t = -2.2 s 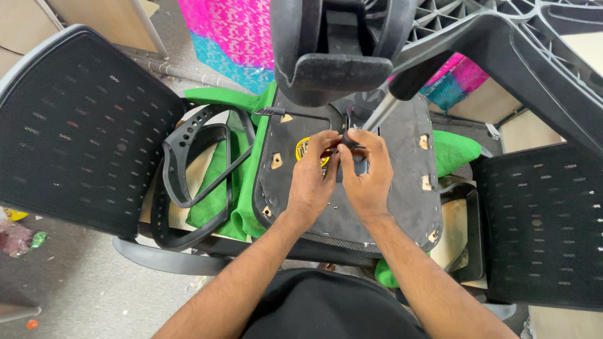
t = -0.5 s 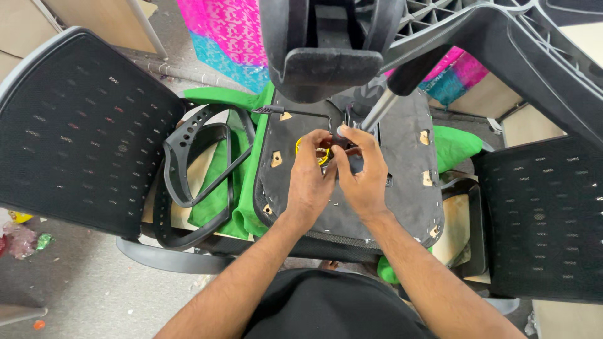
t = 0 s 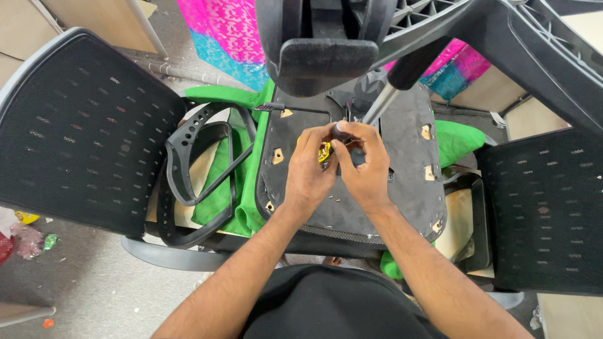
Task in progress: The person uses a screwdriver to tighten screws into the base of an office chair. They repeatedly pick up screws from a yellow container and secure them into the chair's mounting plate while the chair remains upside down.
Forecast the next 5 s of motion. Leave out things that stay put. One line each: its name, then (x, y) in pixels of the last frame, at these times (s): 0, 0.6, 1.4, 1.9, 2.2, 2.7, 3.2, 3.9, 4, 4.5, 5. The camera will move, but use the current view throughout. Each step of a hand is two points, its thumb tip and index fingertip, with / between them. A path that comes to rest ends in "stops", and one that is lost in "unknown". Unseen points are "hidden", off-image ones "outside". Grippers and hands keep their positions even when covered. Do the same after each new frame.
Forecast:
left hand: (334, 153)/(333, 126) (336, 148)/(340, 121) (336, 158)/(338, 124) (335, 161)/(339, 125) (329, 148)/(327, 117) (337, 153)/(334, 129) (340, 148)/(338, 124) (340, 145)/(343, 117) (337, 145)/(333, 99) (339, 143)/(341, 112) (339, 147)/(342, 120)
right hand: (337, 143)/(343, 127) (341, 138)/(353, 121) (337, 151)/(346, 131) (338, 146)/(354, 128) (344, 141)/(352, 121) (343, 144)/(349, 127) (350, 147)/(349, 124) (346, 141)/(350, 120) stops

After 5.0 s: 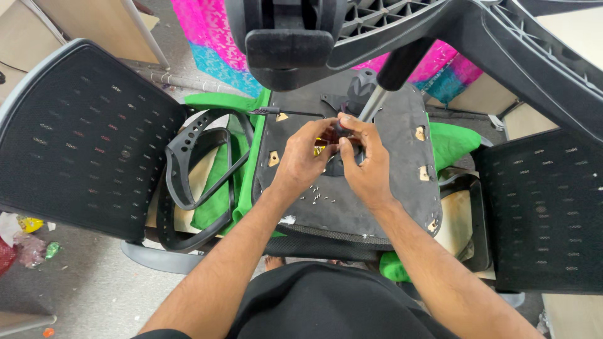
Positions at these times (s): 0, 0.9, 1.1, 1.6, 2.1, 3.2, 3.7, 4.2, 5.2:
red and black screwdriver: (339, 129) (341, 137) (335, 141) (335, 135) (333, 136) (343, 130) stops
left hand: (334, 147)/(336, 121) (337, 154)/(329, 132) (333, 155)/(327, 135) (331, 148)/(331, 125) (328, 157)/(329, 118) (334, 148)/(341, 111) (333, 148)/(342, 108) stops
right hand: (343, 141)/(345, 123) (333, 145)/(342, 125) (327, 150)/(337, 128) (334, 146)/(340, 122) (334, 146)/(337, 124) (340, 141)/(351, 120) stops

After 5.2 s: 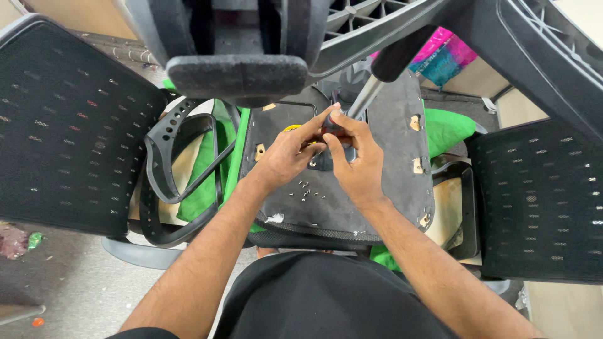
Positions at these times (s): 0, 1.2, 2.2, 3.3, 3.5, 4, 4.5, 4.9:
red and black screwdriver: (332, 126) (357, 119) (401, 157) (347, 159) (350, 160) (378, 160) (392, 171) (391, 170)
left hand: (320, 149)/(334, 101) (290, 146)/(294, 136) (357, 161)/(351, 153) (307, 148)/(301, 141) (305, 147)/(303, 144) (315, 143)/(312, 134) (357, 194)/(363, 188) (350, 196)/(362, 186)
right hand: (330, 138)/(336, 117) (352, 130)/(363, 105) (385, 152)/(392, 149) (331, 162)/(334, 152) (337, 165)/(340, 154) (366, 162)/(374, 151) (375, 185)/(382, 163) (374, 185)/(380, 163)

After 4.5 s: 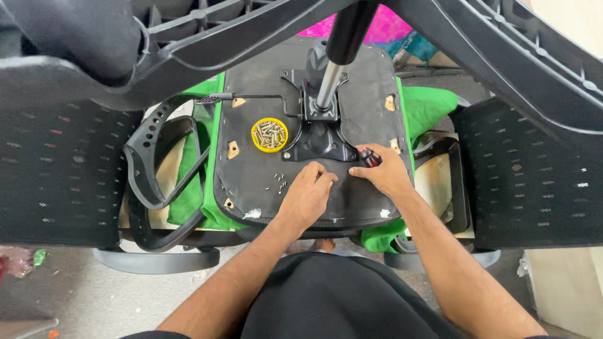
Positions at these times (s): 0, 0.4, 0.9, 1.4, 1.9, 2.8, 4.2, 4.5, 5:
red and black screwdriver: (368, 157) (367, 157) (367, 156) (370, 153) (372, 155) (378, 155) (410, 159) (410, 160) (382, 173)
left hand: (331, 185)/(335, 179) (326, 189)/(337, 177) (328, 189)/(337, 178) (329, 189)/(337, 179) (330, 184)/(336, 176) (261, 141)/(259, 145) (225, 157)/(219, 177) (227, 158)/(220, 178) (213, 139)/(209, 144)
right hand: (351, 174)/(358, 150) (351, 174)/(356, 151) (353, 166)/(360, 151) (354, 162)/(362, 151) (358, 162)/(362, 149) (360, 158)/(374, 149) (383, 163)/(411, 162) (384, 162)/(414, 159) (370, 173)/(386, 166)

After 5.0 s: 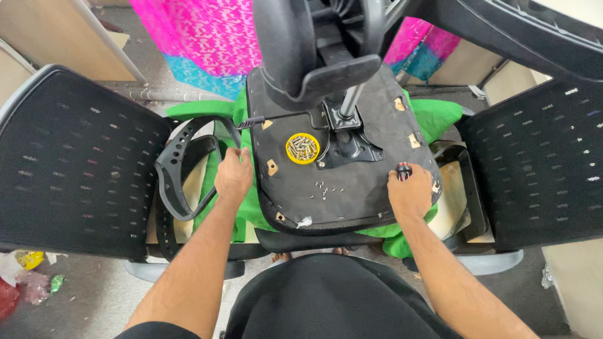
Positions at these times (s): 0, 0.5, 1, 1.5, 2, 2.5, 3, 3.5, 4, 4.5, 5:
red and black screwdriver: (403, 172) (359, 183) (345, 160) (357, 165) (345, 163) (352, 157) (337, 153) (323, 150) (327, 152) (340, 165) (340, 165)
black office chair seat with wheeled base: (343, 144) (332, 153) (319, 139) (319, 139) (319, 139) (319, 139) (319, 139) (325, 140) (327, 141) stops
black plastic loop armrest: (195, 165) (187, 168) (184, 161) stops
left hand: (246, 149)/(240, 154) (220, 132)/(227, 126) (275, 157)/(280, 150) (278, 139)/(282, 127) (295, 149)/(302, 141) (291, 145)/(299, 141) (270, 139)/(278, 132) (258, 151)/(242, 144) (264, 149)/(249, 152) (263, 154)/(252, 161) (265, 153)/(253, 162)
right hand: (392, 172)/(406, 166) (356, 141)/(359, 144) (362, 151)/(362, 156) (377, 166)/(376, 170) (366, 162)/(365, 163) (372, 161)/(373, 162) (341, 163)/(347, 160) (316, 159)/(324, 155) (317, 156)/(327, 153) (328, 103)/(349, 91) (339, 94)/(350, 94)

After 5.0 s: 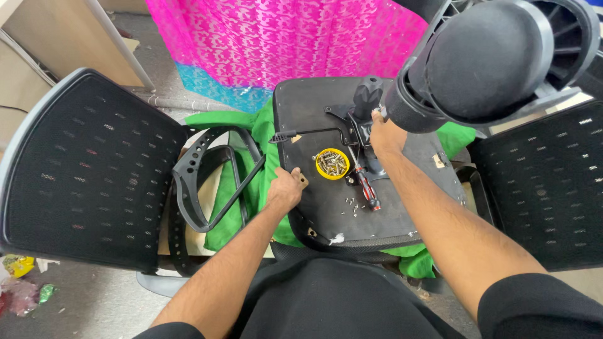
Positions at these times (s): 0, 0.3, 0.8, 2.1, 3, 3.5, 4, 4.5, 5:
black plastic loop armrest: (214, 175) (214, 175) (214, 175) (211, 164) (250, 85) stops
left hand: (298, 168)/(282, 175) (305, 172)/(290, 179) (313, 178)/(299, 186) (267, 147)/(264, 148) (292, 104)/(276, 87) (297, 93)/(277, 90) (290, 94)/(275, 93) (288, 96)/(274, 95) (277, 101)/(268, 99)
right hand: (374, 113)/(384, 114) (374, 110)/(385, 106) (371, 108)/(382, 101) (385, 132)/(402, 114) (443, 202)/(440, 226) (444, 197)/(435, 229) (442, 196)/(437, 228) (445, 195)/(444, 225) (440, 192)/(441, 220)

